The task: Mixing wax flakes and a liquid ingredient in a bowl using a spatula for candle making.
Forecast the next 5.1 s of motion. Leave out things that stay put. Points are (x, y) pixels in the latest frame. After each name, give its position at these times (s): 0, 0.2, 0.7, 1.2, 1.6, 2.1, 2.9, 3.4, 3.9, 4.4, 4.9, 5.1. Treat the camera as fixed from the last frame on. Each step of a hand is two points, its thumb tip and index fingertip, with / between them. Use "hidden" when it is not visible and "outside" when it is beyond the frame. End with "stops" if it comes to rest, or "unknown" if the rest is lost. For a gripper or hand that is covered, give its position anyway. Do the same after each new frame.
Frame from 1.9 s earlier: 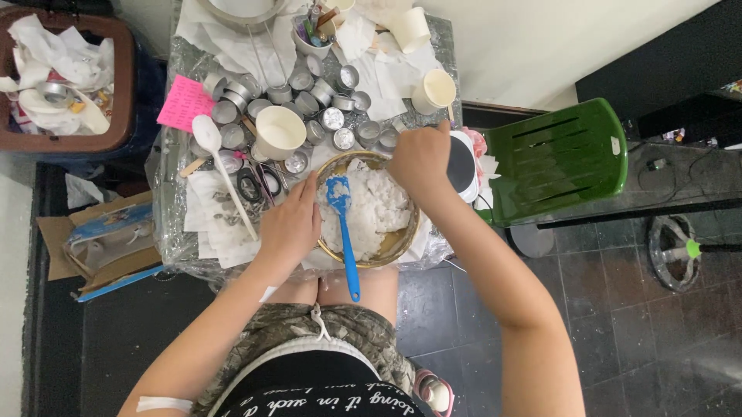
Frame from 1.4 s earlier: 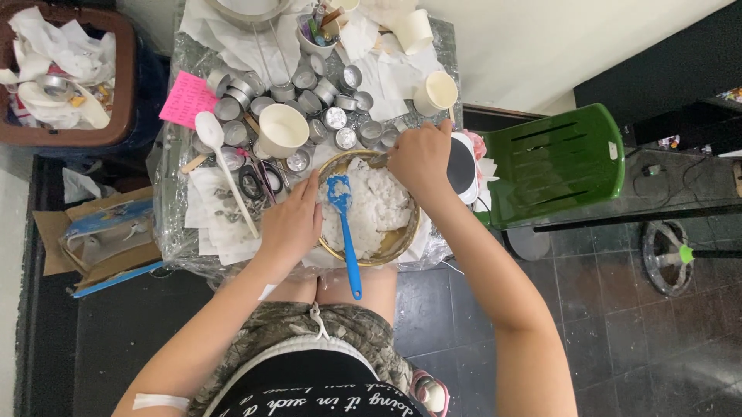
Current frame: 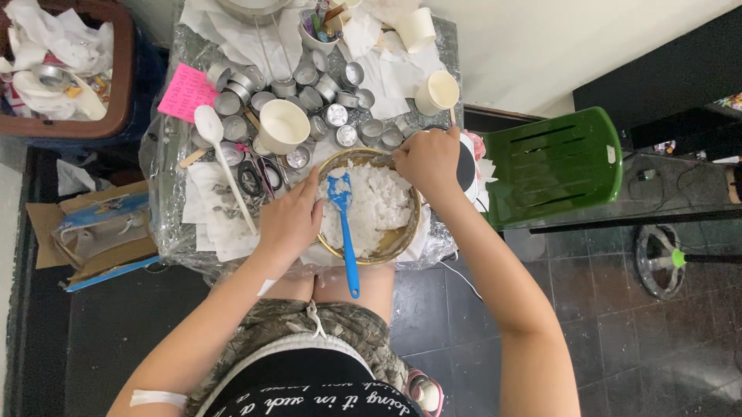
thin metal scraper tool: hidden hidden (381, 151) (375, 148) (367, 148) (355, 150) (364, 154) (353, 159) (341, 165) (373, 212) (433, 213) (437, 212)
left hand: (319, 201)/(314, 166) (320, 202)/(313, 164) (319, 204)/(313, 165) (319, 205)/(312, 166) (321, 206)/(312, 164) (324, 208)/(314, 164) (328, 206)/(314, 165) (329, 209)/(315, 164) (329, 207)/(314, 166) (363, 217)/(361, 207) (348, 228)/(341, 225) (333, 221)/(343, 197)
right hand: (399, 153)/(405, 157) (396, 152)/(403, 153) (391, 149)/(397, 150) (382, 145)/(388, 144) (377, 141)/(381, 142) (361, 141)/(371, 142) (372, 151)/(381, 151) (354, 154)/(360, 157) (352, 166)/(362, 166) (381, 216)/(388, 214) (442, 218)/(441, 214) (447, 221)/(446, 217)

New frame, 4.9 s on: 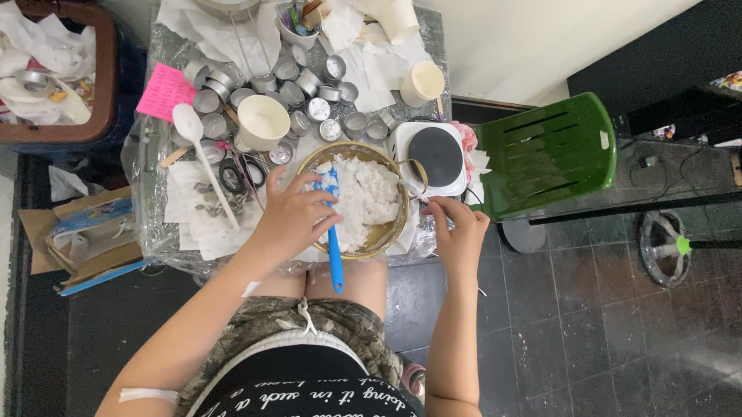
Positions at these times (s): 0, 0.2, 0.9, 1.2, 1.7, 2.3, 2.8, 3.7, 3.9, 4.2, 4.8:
blue silicone spatula: (333, 231) (333, 231) (358, 233) (375, 224) (377, 207) stops
thin metal scraper tool: (422, 202) (425, 200) (410, 218) (427, 182) hidden hidden hidden hidden hidden hidden hidden
left hand: (337, 220)/(330, 217) (321, 213)/(330, 188) (337, 300)/(331, 258) (378, 311)/(391, 275) (301, 178)/(288, 164) (300, 151)/(302, 134) (300, 149)/(305, 135) (300, 146)/(304, 138) stops
right hand: (430, 206)/(430, 202) (436, 209)/(435, 205) (421, 219)/(418, 217) (442, 192)/(445, 189) (403, 173)/(404, 177) (394, 157)/(402, 160) (374, 150)/(384, 148) (353, 148)/(360, 145) (365, 143)/(368, 139) (356, 140)/(355, 140) (344, 148)/(343, 144)

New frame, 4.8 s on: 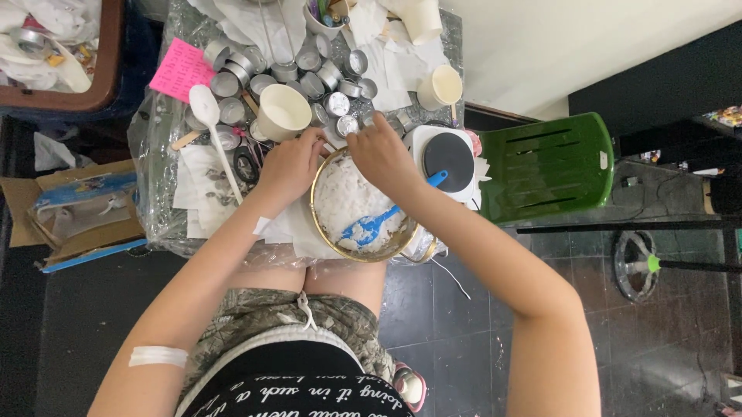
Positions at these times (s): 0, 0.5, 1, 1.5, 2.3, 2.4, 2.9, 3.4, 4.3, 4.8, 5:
thin metal scraper tool: hidden hidden hidden (330, 160) (375, 166) (368, 152) (346, 149) (343, 148) stops
left hand: (320, 143)/(321, 139) (320, 145)/(321, 139) (318, 145)/(320, 138) (320, 143)/(322, 139) (326, 161)/(319, 132) (322, 148)/(312, 122) (318, 143)/(321, 133) stops
right hand: (361, 150)/(361, 146) (366, 149)/(366, 147) (351, 150)/(350, 147) (343, 163)/(345, 156) (380, 167)/(394, 169) (373, 157)/(386, 158) (353, 150)/(363, 144) (341, 153)/(350, 149) stops

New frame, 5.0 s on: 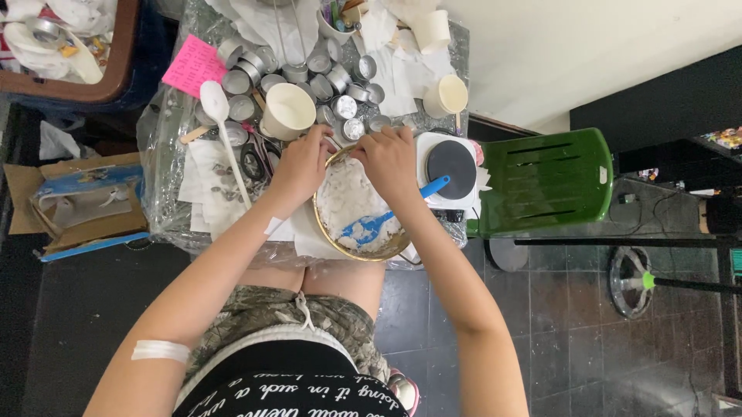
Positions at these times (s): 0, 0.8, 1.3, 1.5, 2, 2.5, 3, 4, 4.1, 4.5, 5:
thin metal scraper tool: (347, 152) (363, 167) (393, 210) (416, 207) hidden hidden hidden hidden hidden (378, 198) (438, 216)
left hand: (325, 147)/(328, 133) (333, 161)/(332, 128) (358, 212)/(360, 206) (363, 220)/(353, 219) (348, 183)/(348, 152) (336, 182)/(352, 142) (338, 182)/(349, 140) (342, 184)/(346, 138) (342, 183)/(345, 137) (371, 214)/(375, 187) (356, 208)/(356, 207)
right hand: (352, 153)/(363, 152) (368, 172)/(376, 171) (395, 215)/(411, 215) (426, 218)/(426, 213) (405, 167)/(411, 169) (381, 152)/(386, 150) (392, 155)/(401, 156) (366, 154)/(375, 152) (368, 155)/(376, 153) (385, 198)/(394, 199) (441, 220)/(447, 219)

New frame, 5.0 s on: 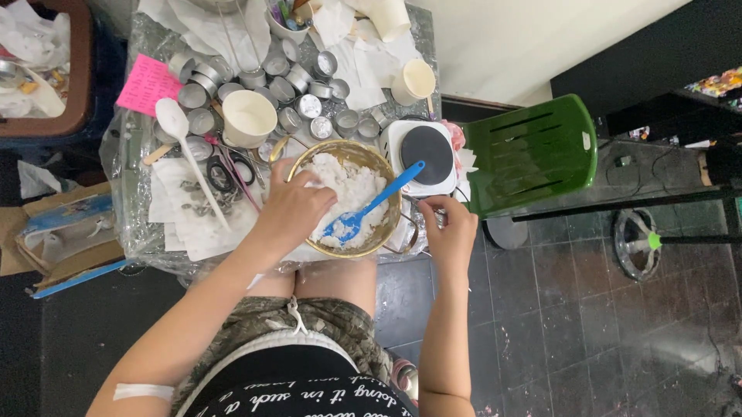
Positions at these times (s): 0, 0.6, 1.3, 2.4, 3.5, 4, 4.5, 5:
gold metal pot of wax flakes: (344, 198) (345, 198) (336, 210) stops
blue silicone spatula: (372, 205) (372, 205) (358, 187) (338, 182) stops
thin metal scraper tool: (415, 200) (410, 220) (404, 204) hidden (349, 160) (338, 154) (340, 161) (342, 159)
left hand: (331, 203)/(331, 203) (311, 185)/(323, 169) (274, 254)/(259, 197) (326, 156)/(328, 151) (327, 156)/(325, 153) (326, 156)/(325, 155) (324, 159)/(329, 156) (317, 157)/(328, 156)
right hand: (418, 204)/(424, 202) (402, 231)/(418, 223) (416, 206)/(414, 199) (363, 162)/(368, 156) (357, 156)/(366, 155) (347, 154)/(356, 152) (351, 158)/(361, 158) (335, 158)/(345, 159)

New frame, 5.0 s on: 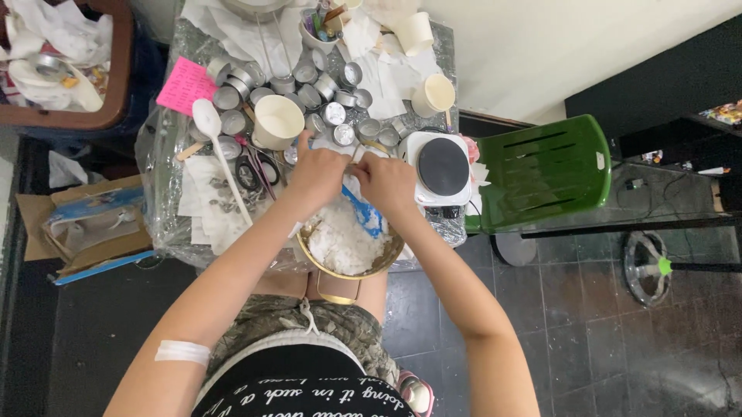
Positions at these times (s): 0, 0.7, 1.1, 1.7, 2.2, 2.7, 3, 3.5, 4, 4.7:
thin metal scraper tool: (359, 171) (362, 169) (358, 167) hidden hidden hidden hidden (358, 172) (386, 204) (352, 169)
left hand: (334, 168)/(345, 167) (334, 170)/(345, 168) (333, 170)/(346, 169) (330, 170)/(348, 169) (329, 169)/(344, 170) (327, 169)/(348, 164) (327, 169)/(348, 164) (326, 170)/(340, 171) (336, 204)/(335, 205) (333, 175)/(334, 158)
right hand: (352, 170)/(362, 171) (372, 169)/(381, 170) (373, 166)/(379, 165) (371, 161)/(378, 154) (375, 166)/(382, 164) (370, 163)/(370, 162) (360, 161)/(362, 164) (362, 178)/(371, 178) (392, 207)/(400, 205) (360, 171)/(371, 173)

